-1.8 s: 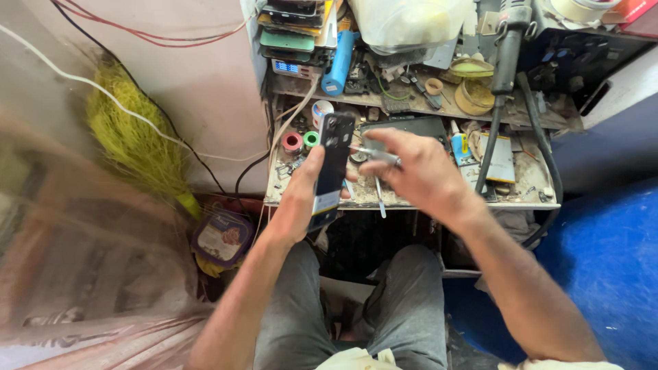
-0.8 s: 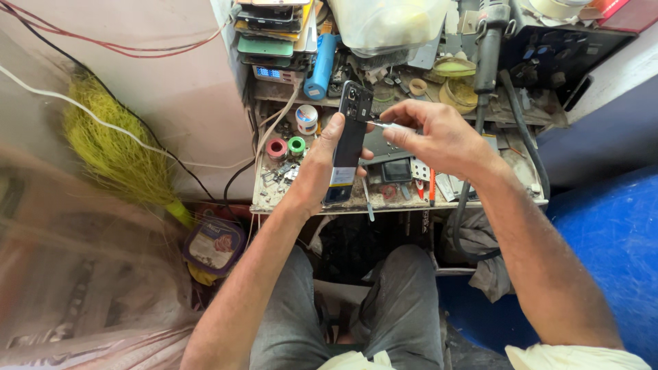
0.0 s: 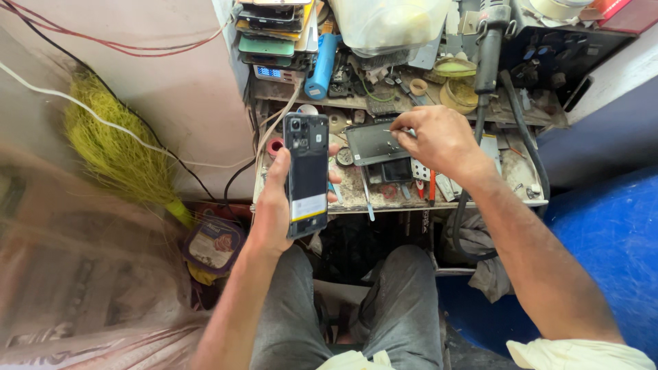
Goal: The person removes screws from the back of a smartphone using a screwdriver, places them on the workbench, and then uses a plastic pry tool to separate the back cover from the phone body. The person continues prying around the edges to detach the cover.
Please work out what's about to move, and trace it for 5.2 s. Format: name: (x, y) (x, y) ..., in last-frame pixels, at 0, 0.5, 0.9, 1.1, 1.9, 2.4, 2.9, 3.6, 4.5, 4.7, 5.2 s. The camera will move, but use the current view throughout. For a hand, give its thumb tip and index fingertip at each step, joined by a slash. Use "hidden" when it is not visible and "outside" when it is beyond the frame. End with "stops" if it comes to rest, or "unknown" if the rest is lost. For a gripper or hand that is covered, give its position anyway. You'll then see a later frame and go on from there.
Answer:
black smartphone with exposed battery: (307, 175) (298, 192) (296, 196) (301, 197) (305, 193) (343, 156) (348, 152) (341, 152) (274, 186) (282, 191) (302, 196)
small silver precision screwdriver: (406, 131) (401, 146) (395, 162) (350, 189) (336, 174) (381, 139) (386, 133) (388, 131) (405, 119) (409, 116) (348, 172)
left hand: (278, 151)/(322, 141) (266, 168)/(309, 156) (261, 173)/(306, 158) (265, 174)/(313, 158) (277, 173)/(322, 175) (329, 130)/(364, 144) (335, 122)/(368, 137) (326, 124)/(360, 139) (240, 160)/(285, 151) (250, 164)/(293, 152) (268, 170)/(316, 165)
right hand: (396, 134)/(396, 130) (391, 132)/(392, 127) (389, 175)/(382, 150) (340, 198)/(339, 182) (326, 181)/(329, 167) (366, 141)/(369, 130) (372, 137)/(377, 116) (381, 140)/(384, 128) (390, 130)/(391, 125) (405, 124)/(408, 105) (340, 181)/(340, 164)

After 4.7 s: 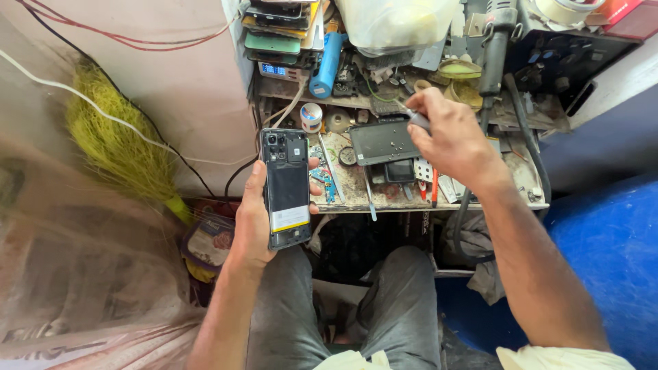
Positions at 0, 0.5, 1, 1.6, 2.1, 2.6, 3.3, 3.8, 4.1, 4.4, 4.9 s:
black smartphone with exposed battery: (287, 189) (306, 195) (308, 196) (311, 191) (317, 184) (320, 184) (260, 210) (257, 213) (250, 213) (257, 215) (304, 224)
small silver precision screwdriver: (414, 116) (354, 171) (328, 174) (335, 171) (348, 165) (351, 164) (417, 134) (381, 176) (360, 200) (320, 247) (327, 194)
left hand: (255, 161)/(298, 150) (273, 168)/(321, 163) (278, 174)/(317, 180) (290, 170)/(325, 179) (298, 160)/(329, 171) (301, 160)/(333, 171) (225, 187)/(271, 169) (221, 190)/(268, 173) (214, 190)/(263, 172) (220, 191)/(277, 180) (277, 202)/(320, 209)
right hand: (410, 124)/(414, 105) (346, 180)/(347, 163) (318, 182)/(317, 163) (325, 176)/(323, 156) (334, 170)/(333, 148) (341, 174)/(344, 156) (408, 136)/(409, 132) (354, 240)/(332, 244) (326, 301)/(298, 291) (311, 269)/(290, 234) (316, 204)/(314, 187)

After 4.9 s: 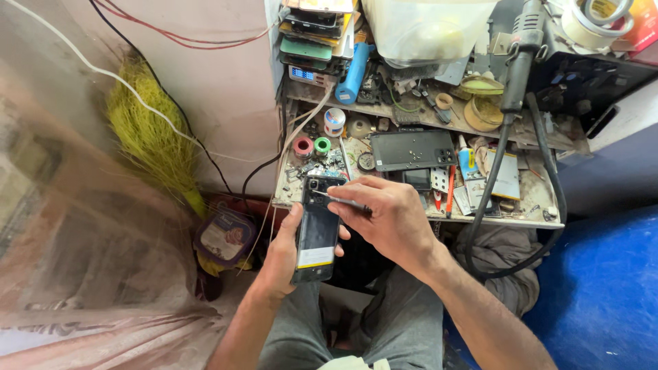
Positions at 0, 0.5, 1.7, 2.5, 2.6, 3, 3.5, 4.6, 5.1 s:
black smartphone with exposed battery: (318, 228) (321, 224) (370, 160) (345, 170) (333, 179) (321, 205) (323, 216) (330, 231) (328, 220)
small silver precision screwdriver: (344, 200) (339, 196) (401, 137) (443, 139) (440, 144) (434, 144) (426, 143) (354, 187) (359, 182)
left hand: (293, 205)/(334, 214) (301, 206)/(333, 212) (364, 142)/(378, 137) (333, 139)/(360, 148) (315, 148)/(348, 151) (298, 176)/(339, 176) (298, 186)/(347, 187) (308, 204)/(348, 209) (318, 201)/(340, 192)
right hand: (333, 210)/(332, 192) (335, 208)/(331, 193) (398, 141)/(398, 119) (435, 142)/(430, 135) (436, 145)/(430, 137) (423, 149)/(424, 145) (419, 159)/(422, 139) (346, 192)/(348, 179) (352, 190)/(350, 168)

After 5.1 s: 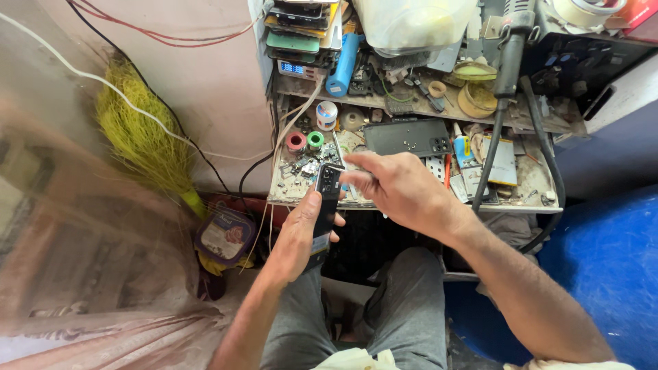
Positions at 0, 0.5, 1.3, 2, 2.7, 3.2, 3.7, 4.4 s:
black smartphone with exposed battery: (324, 214) (324, 203) (307, 206) (308, 212) (316, 219) (317, 216) (318, 206) (320, 201)
small silver precision screwdriver: (353, 174) (361, 164) (415, 135) (418, 135) (355, 173) (344, 174) (355, 167) (360, 161)
left hand: (312, 194)/(336, 184) (315, 186)/(334, 171) (287, 178)/(329, 180) (284, 183)/(328, 181) (287, 190)/(336, 185) (298, 195)/(334, 190) (302, 183)/(331, 183) (305, 178)/(336, 179)
right hand: (346, 182)/(343, 159) (351, 168)/(349, 141) (409, 143)/(405, 133) (420, 134)/(420, 129) (344, 179)/(343, 164) (342, 176)/(350, 173) (347, 176)/(346, 149) (351, 164)/(352, 151)

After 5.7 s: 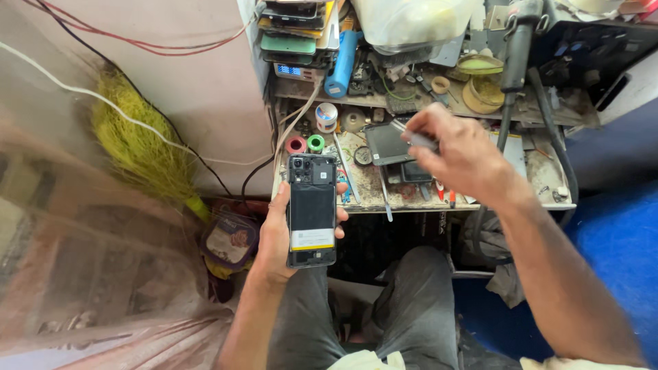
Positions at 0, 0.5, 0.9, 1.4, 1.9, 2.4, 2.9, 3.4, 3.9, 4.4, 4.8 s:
black smartphone with exposed battery: (313, 210) (316, 210) (317, 210) (319, 207) (323, 200) (324, 196) (316, 200) (316, 209) (315, 212) (317, 218) (322, 213)
small silver precision screwdriver: (413, 137) (347, 173) (349, 175) (347, 172) (361, 167) (362, 162) (396, 153) (425, 135) (402, 153) (373, 174) (366, 172)
left hand: (281, 180)/(329, 173) (286, 185)/(332, 188) (288, 187)/(333, 190) (301, 187)/(330, 176) (307, 177)/(338, 176) (309, 171)/(339, 172) (289, 172)/(332, 168) (283, 180)/(331, 172) (284, 184)/(331, 175) (285, 189)/(334, 179) (295, 191)/(339, 183)
right hand: (412, 148)/(413, 130) (336, 181)/(338, 166) (338, 182)/(340, 166) (342, 177)/(346, 169) (352, 172)/(350, 145) (352, 165)/(352, 148) (389, 160)/(385, 146) (425, 138)/(425, 134) (430, 127)/(430, 115) (365, 182)/(360, 166) (358, 178)/(354, 166)

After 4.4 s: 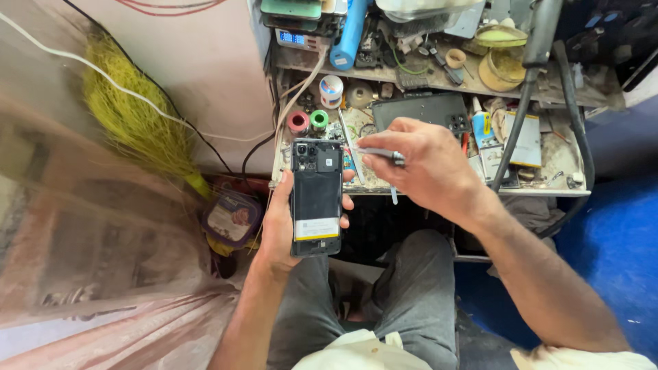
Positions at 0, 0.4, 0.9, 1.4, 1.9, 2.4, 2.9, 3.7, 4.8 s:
black smartphone with exposed battery: (317, 197) (322, 193) (328, 181) (329, 177) (332, 174) (312, 178) (309, 181) (306, 181) (310, 186)
small silver precision screwdriver: (377, 153) (370, 150) (373, 139) (377, 135) (384, 132) (456, 114) (433, 112) (429, 106) (375, 140)
left hand: (284, 166)/(336, 158) (295, 169)/(341, 161) (309, 165)/(338, 157) (312, 151)/(345, 152) (314, 147)/(348, 151) (286, 149)/(327, 142) (281, 152)/(326, 147) (276, 152)/(325, 150) (275, 156)/(328, 149)
right hand: (368, 161)/(364, 144) (361, 157)/(357, 143) (362, 147)/(366, 136) (368, 141)/(367, 119) (374, 139)/(376, 122) (451, 118)/(446, 109) (432, 114)/(435, 110) (431, 111)/(432, 105) (365, 148)/(362, 130)

